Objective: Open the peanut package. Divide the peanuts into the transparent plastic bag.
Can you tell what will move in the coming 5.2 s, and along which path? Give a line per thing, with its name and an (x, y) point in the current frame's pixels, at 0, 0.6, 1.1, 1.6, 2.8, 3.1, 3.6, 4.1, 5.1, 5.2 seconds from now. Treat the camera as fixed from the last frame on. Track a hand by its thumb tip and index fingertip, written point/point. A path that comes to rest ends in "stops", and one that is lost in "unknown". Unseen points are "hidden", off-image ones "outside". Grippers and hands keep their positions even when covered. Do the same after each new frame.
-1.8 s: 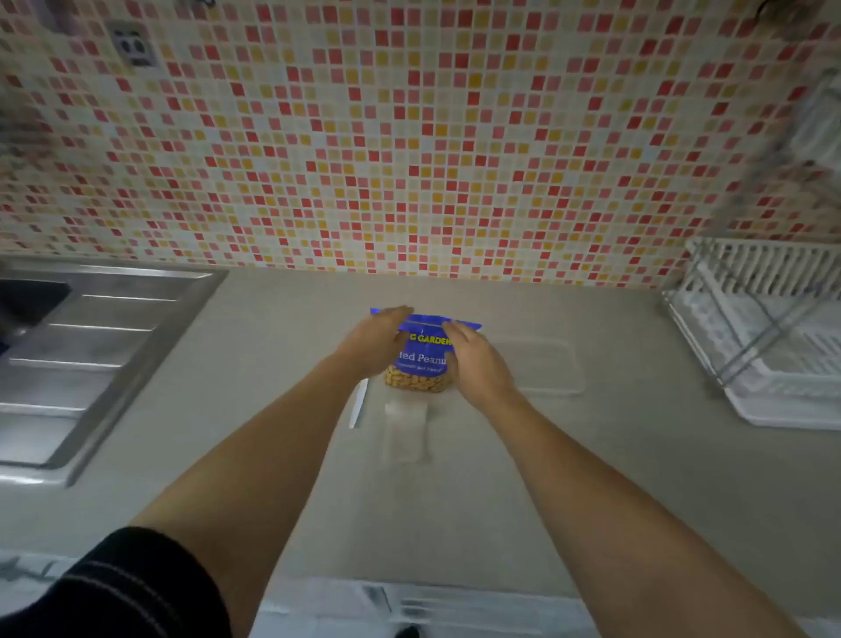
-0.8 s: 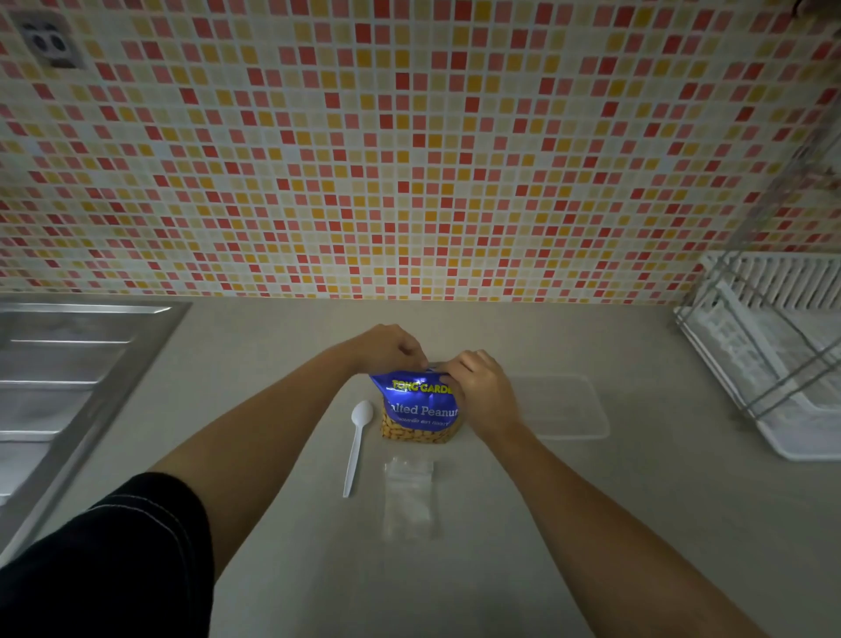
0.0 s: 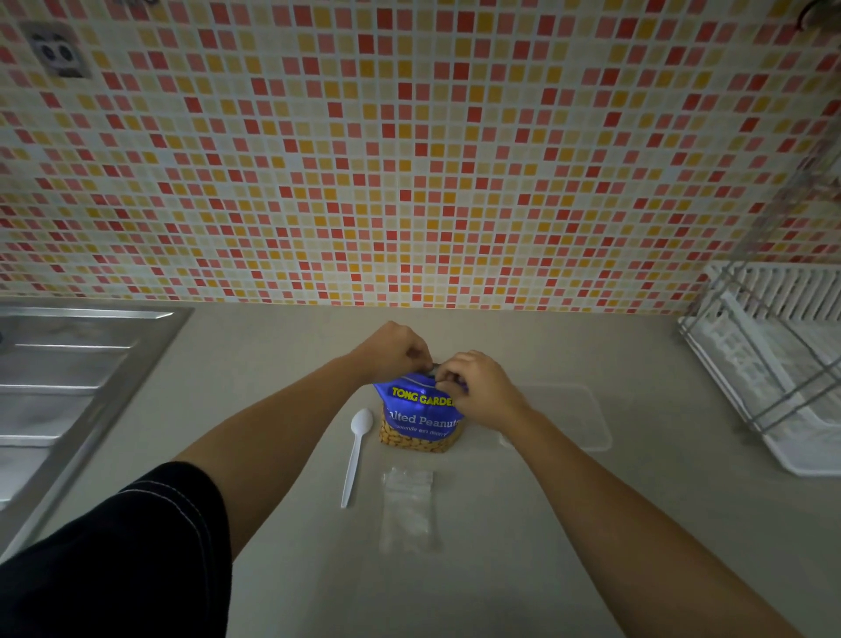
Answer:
white plastic spoon: (355, 455) (355, 455) (355, 455) (355, 455) (350, 429) (363, 332) (396, 366) (395, 383) stops
small transparent plastic bag: (407, 508) (407, 508) (407, 508) (407, 508) (407, 508) (407, 508) (407, 508) (407, 508) (440, 452) (448, 438)
left hand: (427, 363)/(425, 367) (428, 338)/(425, 338) (398, 376)/(406, 358) (380, 335)/(381, 333) (336, 454)/(339, 463) (336, 356)/(340, 356) (380, 329)/(371, 322) (406, 446)/(407, 432) (414, 434)/(422, 439) (409, 426)/(418, 428)
right hand: (441, 383)/(437, 379) (441, 412)/(439, 410) (453, 388)/(446, 365) (456, 367)/(455, 353) (448, 500)/(470, 458) (446, 501)/(469, 458) (445, 501)/(469, 458) (448, 499)/(470, 457) (447, 468)/(467, 444) (457, 456)/(481, 425)

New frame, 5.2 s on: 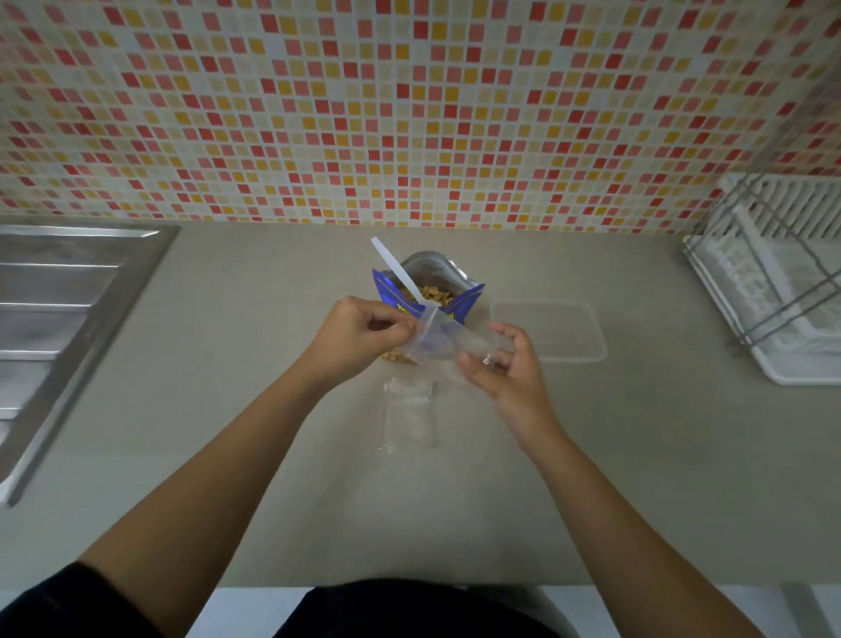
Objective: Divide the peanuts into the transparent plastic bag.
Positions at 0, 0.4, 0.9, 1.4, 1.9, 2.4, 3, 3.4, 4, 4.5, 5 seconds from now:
white plastic spoon: (398, 271) (398, 271) (398, 265) (399, 259) (399, 254) (417, 264) (423, 217) (413, 242) (395, 264) (388, 229) (440, 150)
small transparent plastic bag: (449, 341) (455, 308) (456, 273) (451, 272) (472, 268) (475, 258) (467, 262) (469, 266) (473, 265) (471, 276) (458, 255)
left hand: (411, 328)/(420, 330) (410, 296)/(418, 293) (416, 262)/(418, 241) (419, 263)/(422, 236) (388, 207)/(367, 203) (417, 239)/(417, 248) (417, 192)/(396, 215) (409, 216)/(393, 234) (361, 250)/(368, 264) (335, 211)/(346, 221) (422, 145)/(414, 174)
right hand: (458, 358)/(482, 328) (476, 312)/(506, 261) (499, 269)/(522, 240) (424, 302)/(451, 235) (443, 279)/(462, 242) (447, 267)/(468, 239) (441, 270)/(459, 247) (447, 271)/(465, 250) (451, 269)/(468, 248) (447, 289)/(460, 256) (430, 261)/(452, 235)

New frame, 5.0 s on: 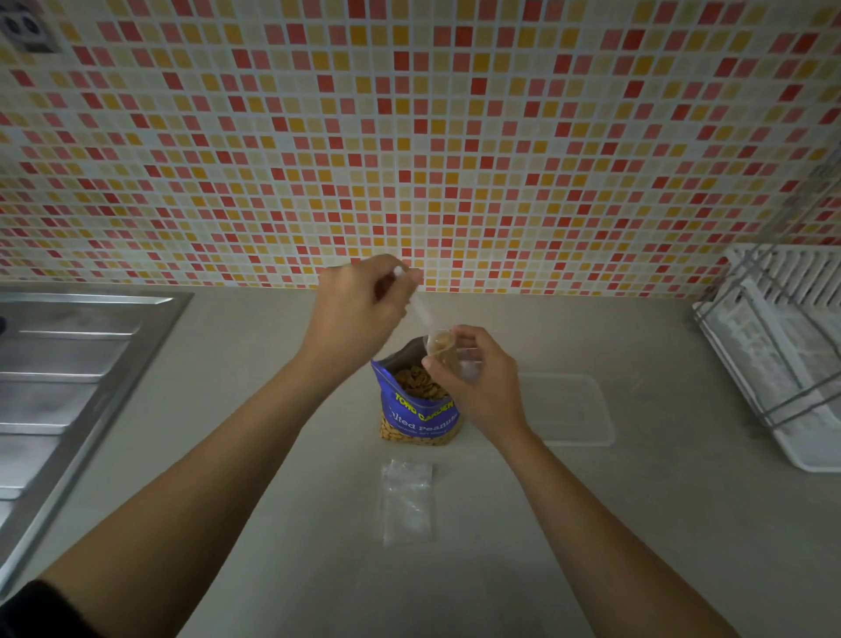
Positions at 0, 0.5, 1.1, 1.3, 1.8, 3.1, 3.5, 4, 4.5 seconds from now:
white plastic spoon: (419, 309) (390, 323) (401, 366) (400, 366) (381, 351) (424, 312) (394, 322) (411, 379) (389, 364)
small transparent plastic bag: (452, 355) (479, 362) (481, 377) (481, 375) (470, 374) (441, 366) (460, 365) (492, 362) (549, 429)
left hand: (412, 264)/(406, 287) (377, 291)/(378, 306) (381, 331)/(384, 348) (371, 335)/(382, 351) (336, 321)/(349, 333) (415, 260)/(408, 279) (372, 284)/(379, 302) (430, 363)/(440, 356) (537, 444)/(539, 446)
right hand: (425, 360)/(447, 331) (457, 360)/(476, 344) (458, 372)/(472, 357) (460, 376)/(475, 354) (445, 388)/(461, 353) (420, 354)/(444, 330) (448, 346)/(469, 345) (478, 333)/(501, 341) (561, 408)/(565, 406)

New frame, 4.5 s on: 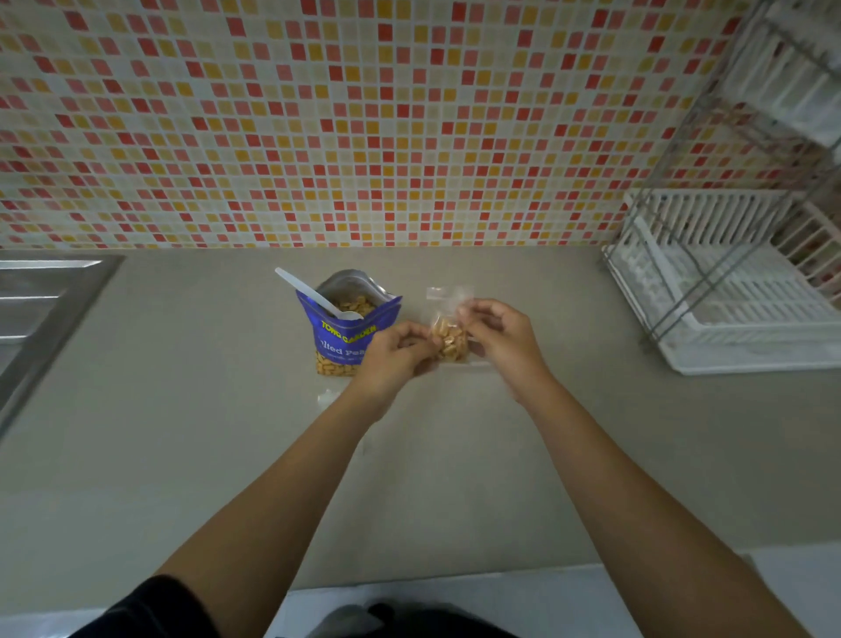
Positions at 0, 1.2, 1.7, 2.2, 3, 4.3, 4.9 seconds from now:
small transparent plastic bag: (449, 330) (512, 419) (512, 418) (512, 418) (512, 418) hidden hidden
small transparent plastic bag: (341, 423) (341, 423) (343, 423) (345, 423) (361, 341) (362, 303) (391, 292)
left hand: (442, 346)/(441, 345) (500, 429)/(498, 406) (371, 403)/(378, 388) (332, 408)/(334, 405) (330, 334)/(337, 330) (340, 299)/(336, 270) (296, 264)/(270, 253)
right hand: (461, 313)/(464, 311) (527, 424)/(524, 407) (413, 418)/(411, 401) (376, 435)/(390, 405) (392, 338)/(417, 305) (345, 330)/(368, 274) (365, 295)/(384, 272)

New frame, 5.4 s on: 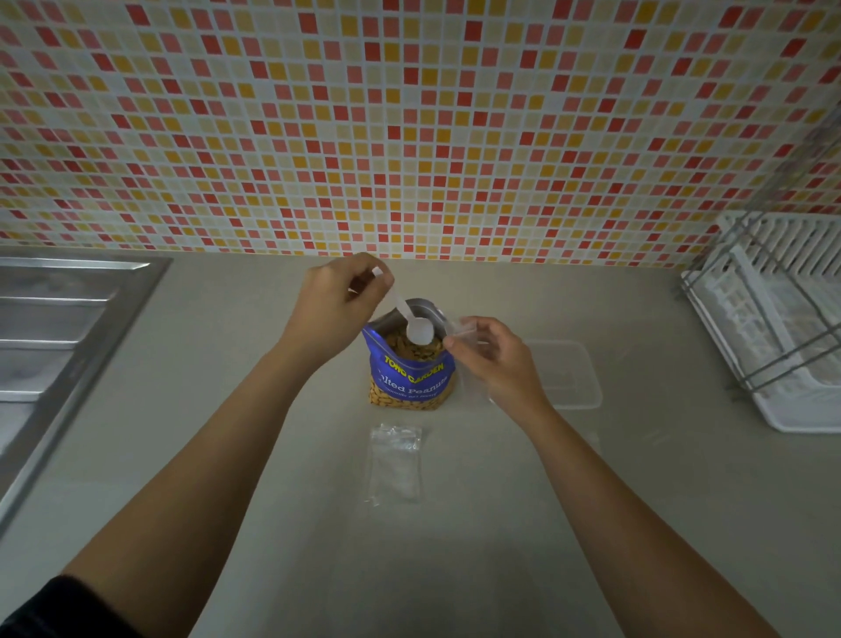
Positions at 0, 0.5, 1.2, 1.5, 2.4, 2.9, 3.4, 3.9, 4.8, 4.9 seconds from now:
white plastic spoon: (402, 306) (390, 335) (373, 318) (365, 294) (380, 263) (396, 323) (389, 320) (368, 284) (376, 277) (387, 322)
small transparent plastic bag: (469, 337) (467, 337) (472, 327) (452, 330) (466, 322) (466, 342) (469, 337) (444, 333) (452, 356) (461, 356)
left hand: (383, 273)/(388, 278) (371, 305)/(376, 319) (329, 292)/(338, 296) (320, 267)/(331, 268) (355, 220)/(361, 232) (361, 306)/(380, 307) (346, 296)/(360, 300) (319, 253)/(330, 256) (340, 246)/(353, 253) (355, 286)/(366, 296)
right hand: (447, 339)/(460, 323) (444, 340)/(460, 324) (443, 341)/(464, 301) (429, 347)/(450, 301) (442, 311)/(464, 286) (445, 330)/(462, 309) (449, 324)/(467, 300) (421, 343)/(440, 304) (434, 326)/(459, 319) (446, 325)/(470, 327)

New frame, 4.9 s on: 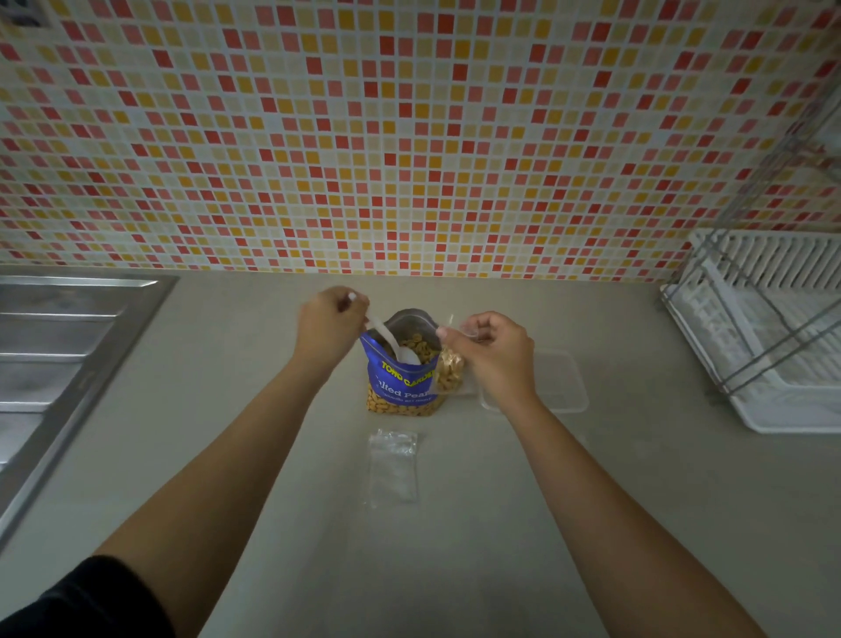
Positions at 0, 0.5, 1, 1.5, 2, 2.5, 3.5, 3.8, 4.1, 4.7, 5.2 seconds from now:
small transparent plastic bag: (452, 357) (482, 371) (524, 409) (537, 458) (531, 464) (520, 470) stops
small transparent plastic bag: (393, 466) (393, 466) (393, 466) (393, 466) (393, 466) (398, 454) (412, 425) (412, 373) (420, 355) (425, 343) (462, 332)
left hand: (355, 296)/(365, 305) (433, 354)/(431, 342) (504, 410)/(510, 408) (526, 471)/(514, 457) (523, 472)/(505, 452) (416, 450)/(417, 433) (382, 407)/(391, 411) (371, 363)/(379, 360) (375, 344)/(385, 330) (403, 333)/(398, 307) (365, 313)/(341, 307)
right hand: (438, 329)/(461, 332) (466, 332)/(492, 341) (523, 391)/(528, 387) (539, 446)/(545, 441) (543, 450)/(547, 439) (453, 467)/(449, 448) (417, 438)/(434, 416) (441, 380)/(461, 343) (447, 360)/(470, 324) (399, 363)/(424, 309) (435, 331)/(456, 300)

